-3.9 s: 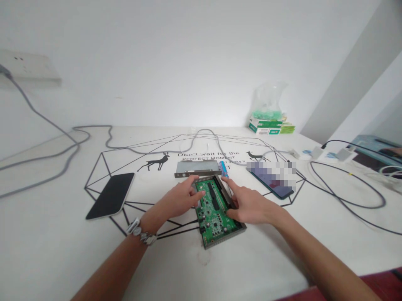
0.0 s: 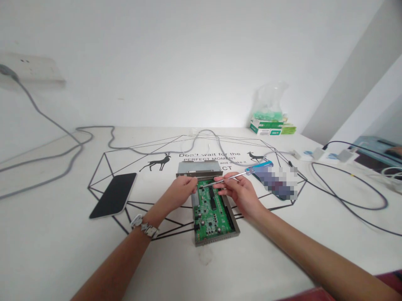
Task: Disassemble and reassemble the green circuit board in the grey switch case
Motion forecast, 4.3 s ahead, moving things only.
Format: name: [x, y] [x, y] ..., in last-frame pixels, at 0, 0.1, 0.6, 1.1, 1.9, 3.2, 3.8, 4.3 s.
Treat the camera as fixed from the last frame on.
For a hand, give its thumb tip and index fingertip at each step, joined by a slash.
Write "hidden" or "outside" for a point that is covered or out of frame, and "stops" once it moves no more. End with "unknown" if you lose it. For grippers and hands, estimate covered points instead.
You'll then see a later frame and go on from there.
blue-handled screwdriver: [243, 172] [244, 172] [244, 173] [245, 172] [247, 173] [219, 132] [201, 144] [202, 146]
left hand: [198, 180]/[192, 192] [198, 180]/[193, 194] [199, 180]/[193, 193] [199, 180]/[193, 193] [201, 177]/[193, 193] [201, 174]/[205, 173] stops
right hand: [224, 178]/[227, 178] [225, 179]/[228, 178] [225, 178]/[227, 177] [225, 178]/[227, 178] [225, 177]/[228, 178] [206, 151]/[212, 155] [196, 159]/[203, 163] [196, 160]/[201, 163]

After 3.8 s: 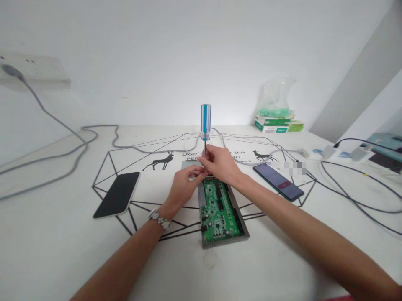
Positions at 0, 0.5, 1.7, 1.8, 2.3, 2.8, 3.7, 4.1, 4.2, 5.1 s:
right hand: [200, 158]/[206, 162] [199, 159]/[205, 162] [202, 158]/[205, 162] [202, 158]/[205, 161] [201, 157]/[200, 154] [200, 157]/[201, 158] [201, 158]/[203, 158] [201, 157]/[201, 157] stops

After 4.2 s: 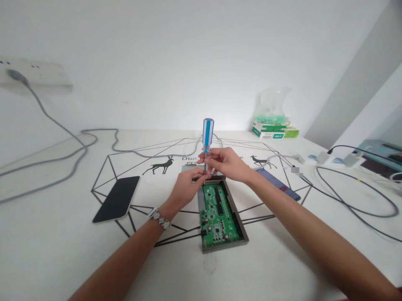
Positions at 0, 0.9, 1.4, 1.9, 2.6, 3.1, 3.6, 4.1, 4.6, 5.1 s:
left hand: [210, 175]/[211, 178] [209, 174]/[209, 175] [207, 175]/[211, 176] [208, 175]/[207, 176] [208, 175]/[211, 175] [208, 175]/[211, 174] [208, 175]/[211, 175] [208, 175]/[211, 175] [201, 180]/[207, 180] [198, 183]/[205, 186]
right hand: [203, 161]/[201, 163] [203, 161]/[201, 160] [203, 162]/[203, 163] [200, 161]/[203, 162] [204, 153]/[205, 153] [205, 152]/[216, 154] [203, 153]/[213, 154] [206, 154]/[217, 156] [204, 153]/[211, 153] [212, 152]/[217, 152]

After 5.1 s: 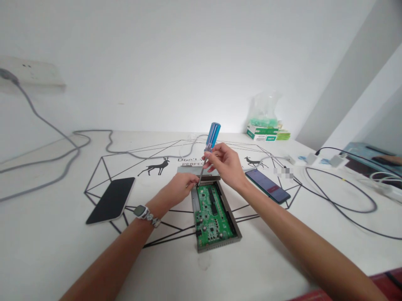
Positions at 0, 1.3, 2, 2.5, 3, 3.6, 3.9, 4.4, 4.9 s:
blue-handled screwdriver: [207, 156] [197, 152] [196, 155] [201, 149] [227, 161] [241, 168] stops
left hand: [194, 184]/[200, 187] [195, 176]/[193, 178] [194, 177]/[193, 179] [197, 175]/[198, 177] [203, 183]/[202, 180] [203, 199]/[199, 194] [200, 196]/[197, 195] stops
right hand: [206, 154]/[212, 154] [197, 148]/[202, 150] [194, 155]/[199, 152] [194, 161]/[195, 163] [217, 167]/[216, 171] [229, 170]/[226, 174] stops

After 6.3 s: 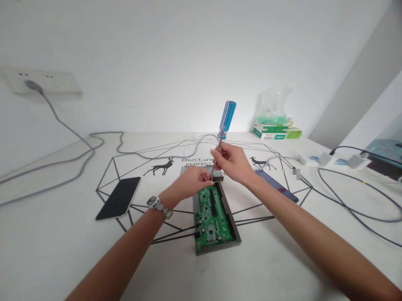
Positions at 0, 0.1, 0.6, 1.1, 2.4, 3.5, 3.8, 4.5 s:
grey switch case with green circuit board: [214, 217] [214, 217] [214, 217] [214, 217] [215, 218] [221, 209] stops
blue-handled screwdriver: [220, 140] [221, 143] [220, 152] [221, 154] [219, 155] [209, 153] stops
left hand: [215, 184]/[210, 185] [220, 181]/[214, 181] [219, 180]/[217, 182] [218, 180]/[217, 184] [214, 182]/[208, 186] [208, 178]/[206, 177] [210, 175]/[207, 177] [209, 176]/[213, 178]
right hand: [211, 152]/[217, 161] [212, 153]/[220, 162] [212, 162]/[221, 170] [212, 164]/[221, 172] [215, 164]/[216, 167] [204, 165]/[211, 168] [203, 165]/[211, 169] [204, 164]/[201, 165]

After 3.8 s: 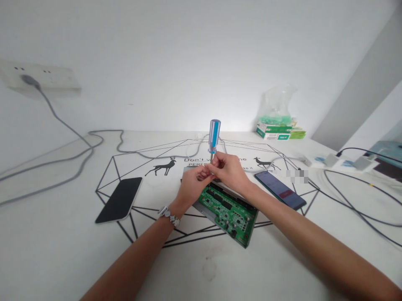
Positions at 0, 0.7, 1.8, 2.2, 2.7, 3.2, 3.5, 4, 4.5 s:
right hand: [208, 166]/[217, 170] [209, 164]/[206, 165] [208, 162]/[209, 163] [206, 162]/[213, 164] [206, 163]/[209, 165] [206, 162]/[208, 165] [208, 164]/[209, 166] [208, 157]/[210, 154] [208, 156]/[216, 157]

